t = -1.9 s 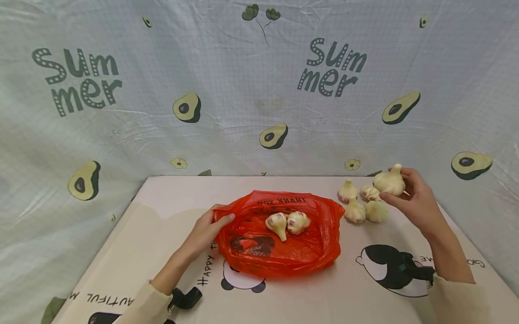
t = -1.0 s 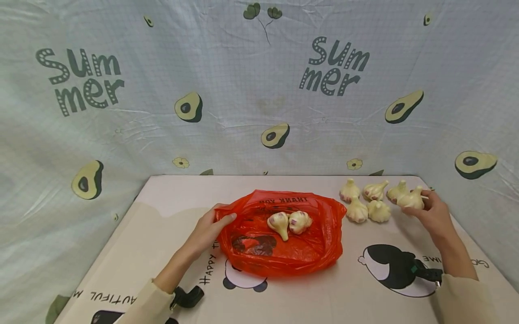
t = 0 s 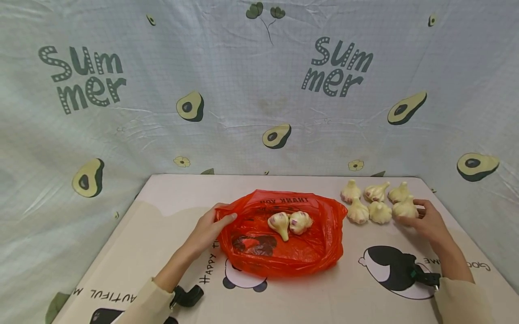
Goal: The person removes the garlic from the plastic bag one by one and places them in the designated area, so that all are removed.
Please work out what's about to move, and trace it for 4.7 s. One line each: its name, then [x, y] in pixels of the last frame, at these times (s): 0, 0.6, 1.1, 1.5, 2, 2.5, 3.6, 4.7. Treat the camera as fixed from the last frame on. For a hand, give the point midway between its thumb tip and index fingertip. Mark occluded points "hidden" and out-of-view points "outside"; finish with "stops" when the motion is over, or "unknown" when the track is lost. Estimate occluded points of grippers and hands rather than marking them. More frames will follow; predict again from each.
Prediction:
right hand: [402, 209] [398, 210] [397, 209] [401, 203] [402, 182] [376, 178] [266, 213] [265, 229]

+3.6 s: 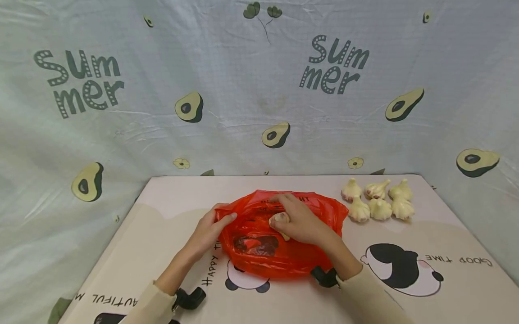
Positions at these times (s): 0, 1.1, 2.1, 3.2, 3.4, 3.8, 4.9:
white garlic bulb: [279, 223] [272, 226] [269, 226] [292, 195] [297, 191] [313, 182] [373, 192]
right hand: [267, 212] [267, 228] [267, 227] [285, 197] [290, 194] [305, 184] [365, 192]

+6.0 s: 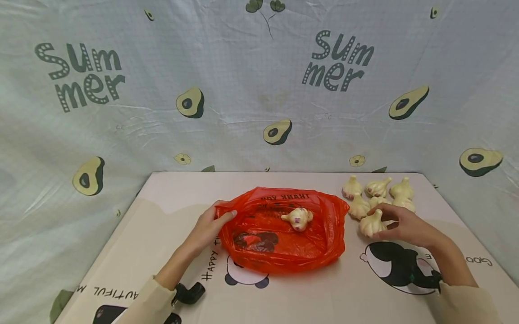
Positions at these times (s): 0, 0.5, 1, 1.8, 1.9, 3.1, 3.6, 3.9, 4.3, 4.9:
right hand: [366, 225] [364, 230] [366, 229] [365, 229] [364, 229] [373, 209] [337, 209] [312, 204] [287, 208] [285, 218]

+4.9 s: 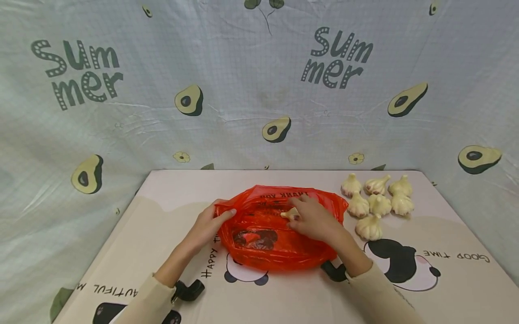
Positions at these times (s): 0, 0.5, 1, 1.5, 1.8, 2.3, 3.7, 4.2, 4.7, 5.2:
white garlic bulb: [294, 214] [287, 220] [287, 221] [286, 214] [291, 208] [313, 191] [401, 192] [402, 210] [395, 222] [395, 223]
right hand: [284, 216] [280, 223] [281, 221] [279, 217] [282, 211] [302, 192] [393, 193] [396, 209] [389, 220] [389, 222]

